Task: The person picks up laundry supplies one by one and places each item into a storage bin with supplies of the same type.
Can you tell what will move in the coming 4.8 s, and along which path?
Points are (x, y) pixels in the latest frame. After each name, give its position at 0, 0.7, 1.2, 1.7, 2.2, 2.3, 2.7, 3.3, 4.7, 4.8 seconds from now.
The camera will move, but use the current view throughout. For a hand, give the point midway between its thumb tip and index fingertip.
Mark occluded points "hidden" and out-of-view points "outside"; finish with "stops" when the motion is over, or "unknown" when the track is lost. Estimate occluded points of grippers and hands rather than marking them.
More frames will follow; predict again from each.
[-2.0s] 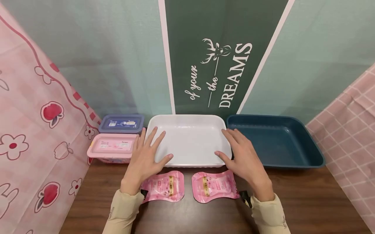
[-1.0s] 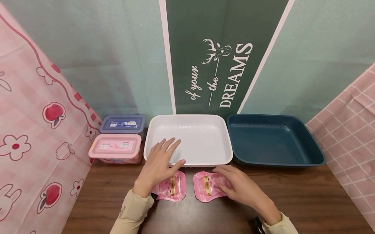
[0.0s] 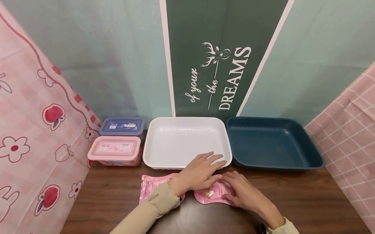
pink laundry detergent pouch: (217, 190) (230, 195) (236, 197) (240, 201) (247, 199) (248, 196) (254, 187) (263, 174) (257, 152) (257, 150)
left hand: (228, 171) (236, 168) (239, 166) stops
right hand: (224, 191) (237, 195) (244, 196) (250, 200) (257, 198) (260, 195) (268, 186) (276, 173) (271, 151) (271, 150)

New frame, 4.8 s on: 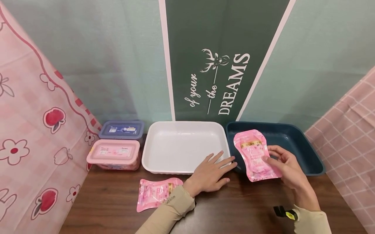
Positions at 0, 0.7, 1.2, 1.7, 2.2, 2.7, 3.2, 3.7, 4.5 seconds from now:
pink laundry detergent pouch: (255, 155) (254, 151) (255, 149) (252, 147) (250, 145) (247, 144) (247, 145) (245, 147) (244, 148)
right hand: (270, 155) (267, 151) (269, 149) (267, 148) (264, 146) (261, 145) (260, 146) stops

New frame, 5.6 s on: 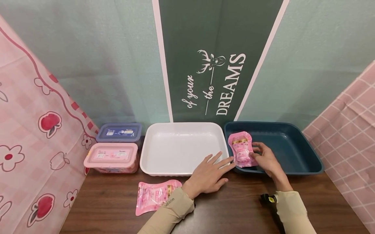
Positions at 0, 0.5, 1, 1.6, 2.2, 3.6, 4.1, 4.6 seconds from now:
right hand: (256, 150) (255, 150) (254, 150) (255, 149) (256, 146) (181, 185) (175, 211) (181, 211)

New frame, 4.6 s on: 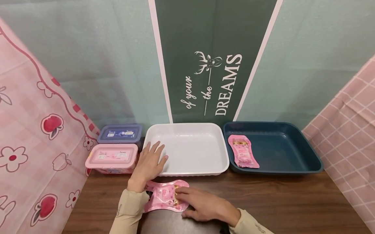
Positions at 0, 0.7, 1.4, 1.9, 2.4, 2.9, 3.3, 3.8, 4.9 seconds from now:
pink laundry detergent pouch: (166, 196) (183, 202) (199, 206) (213, 211) (215, 213) (221, 214) (223, 212) (223, 212) (231, 209)
left hand: (168, 153) (180, 159) (199, 167) (227, 174) (235, 176) stops
right hand: (181, 210) (192, 213) (208, 213) (220, 216) (224, 217) (229, 219) (233, 210) (240, 211) (246, 211)

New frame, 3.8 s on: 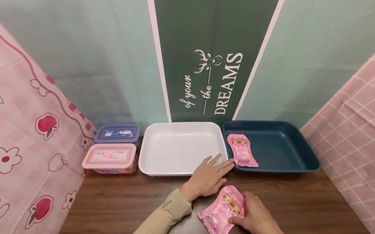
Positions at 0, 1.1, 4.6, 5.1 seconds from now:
pink laundry detergent pouch: (223, 211) (231, 209) hidden hidden

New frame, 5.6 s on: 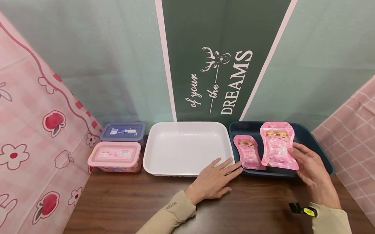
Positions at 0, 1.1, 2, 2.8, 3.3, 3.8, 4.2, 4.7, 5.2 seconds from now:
pink laundry detergent pouch: (278, 146) (278, 147) (275, 149) (276, 151) stops
right hand: (297, 147) (295, 148) (292, 148) (295, 150) (298, 153) (294, 153) stops

